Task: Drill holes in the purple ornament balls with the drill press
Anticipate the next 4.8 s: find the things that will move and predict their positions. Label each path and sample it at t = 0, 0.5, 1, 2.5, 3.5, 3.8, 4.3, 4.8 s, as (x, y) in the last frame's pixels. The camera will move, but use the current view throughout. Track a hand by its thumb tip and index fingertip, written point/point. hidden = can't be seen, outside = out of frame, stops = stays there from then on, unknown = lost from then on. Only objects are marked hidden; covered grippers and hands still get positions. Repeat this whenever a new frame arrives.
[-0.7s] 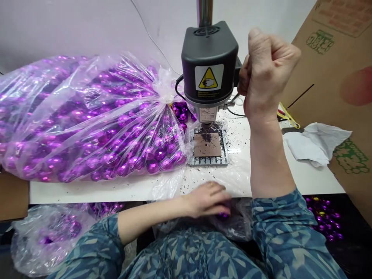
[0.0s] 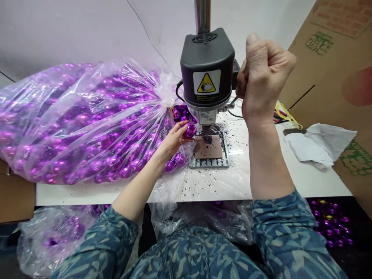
drill press feed lever: (235, 100) (234, 101) (234, 102) (232, 107) (232, 112) (232, 107) (233, 104) (234, 105)
purple ornament ball: (189, 131) (193, 139) (197, 142) (208, 143) (208, 144) (214, 173) (224, 221) hidden
left hand: (188, 125)/(189, 122) (189, 130)/(197, 132) (205, 151)/(196, 136) (211, 149)/(204, 138) (211, 149)/(205, 138) (217, 180)/(212, 168) (188, 126)/(192, 122) unknown
right hand: (267, 4)/(247, 78) (276, 10)/(249, 78) (267, 20)/(251, 80) (257, 72)/(245, 111) (243, 113)/(247, 138) (259, 55)/(250, 98) stops

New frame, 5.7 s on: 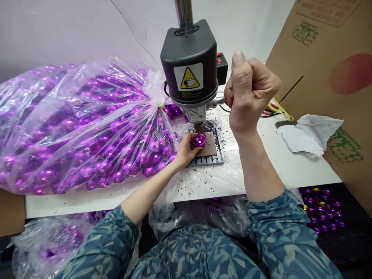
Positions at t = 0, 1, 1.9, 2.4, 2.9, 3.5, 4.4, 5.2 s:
purple ornament ball: (199, 140) (202, 141) (225, 205) hidden hidden hidden hidden hidden
purple ornament ball: hidden hidden hidden (185, 118) (190, 127) (196, 139) (202, 141) (202, 140)
left hand: (201, 147)/(198, 135) (205, 146)/(198, 136) (226, 216)/(227, 205) (186, 119)/(187, 117) unknown
right hand: (248, 52)/(238, 95) (235, 104)/(239, 128) (233, 46)/(237, 89) (249, 40)/(238, 89) (237, 46)/(238, 89) (241, 48)/(238, 93) (235, 64)/(235, 104) (231, 115)/(237, 134)

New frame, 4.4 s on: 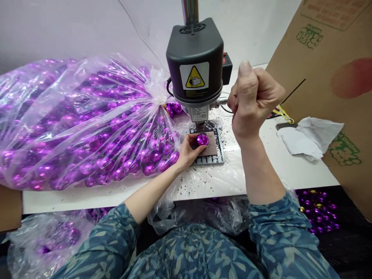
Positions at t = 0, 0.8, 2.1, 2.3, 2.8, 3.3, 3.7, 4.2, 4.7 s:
purple ornament ball: hidden hidden (175, 137) (175, 136) (182, 133) (196, 138) (202, 141) stops
left hand: (206, 146)/(197, 137) (207, 145)/(198, 136) (173, 135)/(176, 137) (173, 141)/(175, 133) (177, 130)/(179, 127) (199, 141)/(193, 134) (205, 146)/(199, 135) stops
right hand: (243, 64)/(239, 105) (235, 115)/(239, 134) (247, 48)/(241, 90) (247, 48)/(241, 90) (246, 50)/(241, 92) (251, 57)/(240, 96) (251, 59)/(242, 98) (244, 89)/(243, 120) (234, 114)/(240, 134)

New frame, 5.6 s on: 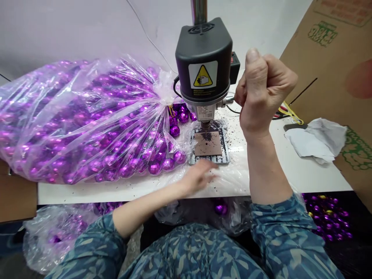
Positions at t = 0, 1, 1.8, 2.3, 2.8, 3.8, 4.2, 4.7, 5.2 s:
purple ornament ball: hidden (193, 135) (202, 140) (207, 140) (207, 140) (206, 140) (222, 203) hidden hidden
left hand: (212, 175)/(217, 169) (187, 126)/(194, 126) (204, 147)/(203, 134) (211, 145)/(203, 134) (211, 145)/(204, 135) (211, 145)/(203, 135) (225, 215)/(230, 200) (185, 129)/(190, 125) (196, 136)/(193, 133)
right hand: (268, 45)/(250, 92) (254, 55)/(249, 97) (258, 58)/(250, 97) (256, 58)/(250, 99) (252, 83)/(248, 118) (254, 55)/(248, 101) (255, 15)/(255, 77) (275, 29)/(252, 81) (284, 34)/(251, 78)

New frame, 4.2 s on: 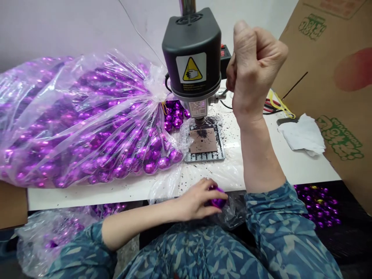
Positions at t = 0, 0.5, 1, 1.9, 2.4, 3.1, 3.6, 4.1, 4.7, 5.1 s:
purple ornament ball: hidden hidden (193, 138) (202, 137) (202, 136) (197, 142) (195, 199) hidden hidden hidden
purple ornament ball: hidden hidden hidden hidden hidden hidden hidden (188, 132) (195, 135) (202, 137)
left hand: (222, 210)/(226, 195) (180, 127)/(185, 122) (191, 133)/(188, 130) (206, 143)/(200, 132) (206, 142)/(199, 131) (204, 148)/(197, 139) (174, 131)/(179, 126) (185, 127)/(189, 127) (198, 136)/(194, 129) (205, 143)/(199, 131)
right hand: (243, 1)/(246, 70) (261, 14)/(243, 74) (272, 19)/(243, 71) (271, 29)/(244, 80) (240, 91)/(241, 120) (234, 18)/(242, 71) (257, 15)/(240, 74) (259, 18)/(242, 78) (258, 23)/(242, 77) (239, 31)/(245, 81)

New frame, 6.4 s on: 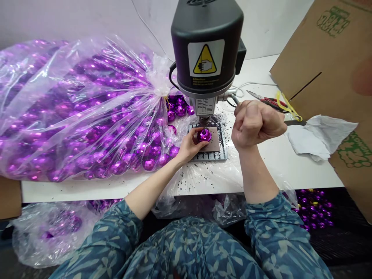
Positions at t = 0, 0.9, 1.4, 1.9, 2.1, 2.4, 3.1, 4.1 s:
drill press feed lever: (234, 99) (237, 90) (237, 88) (237, 90) (237, 92) (238, 91) (237, 92) (234, 99)
purple ornament ball: (205, 136) (217, 203) hidden hidden hidden hidden hidden hidden
purple ornament ball: hidden hidden hidden (185, 126) (194, 133) (200, 133) (205, 135) (205, 135)
left hand: (208, 143)/(203, 130) (220, 224)/(221, 201) (180, 117)/(186, 110) (188, 129)/(182, 121) (197, 136)/(192, 127) (202, 135)/(196, 128) (208, 142)/(202, 131) (210, 141)/(202, 130)

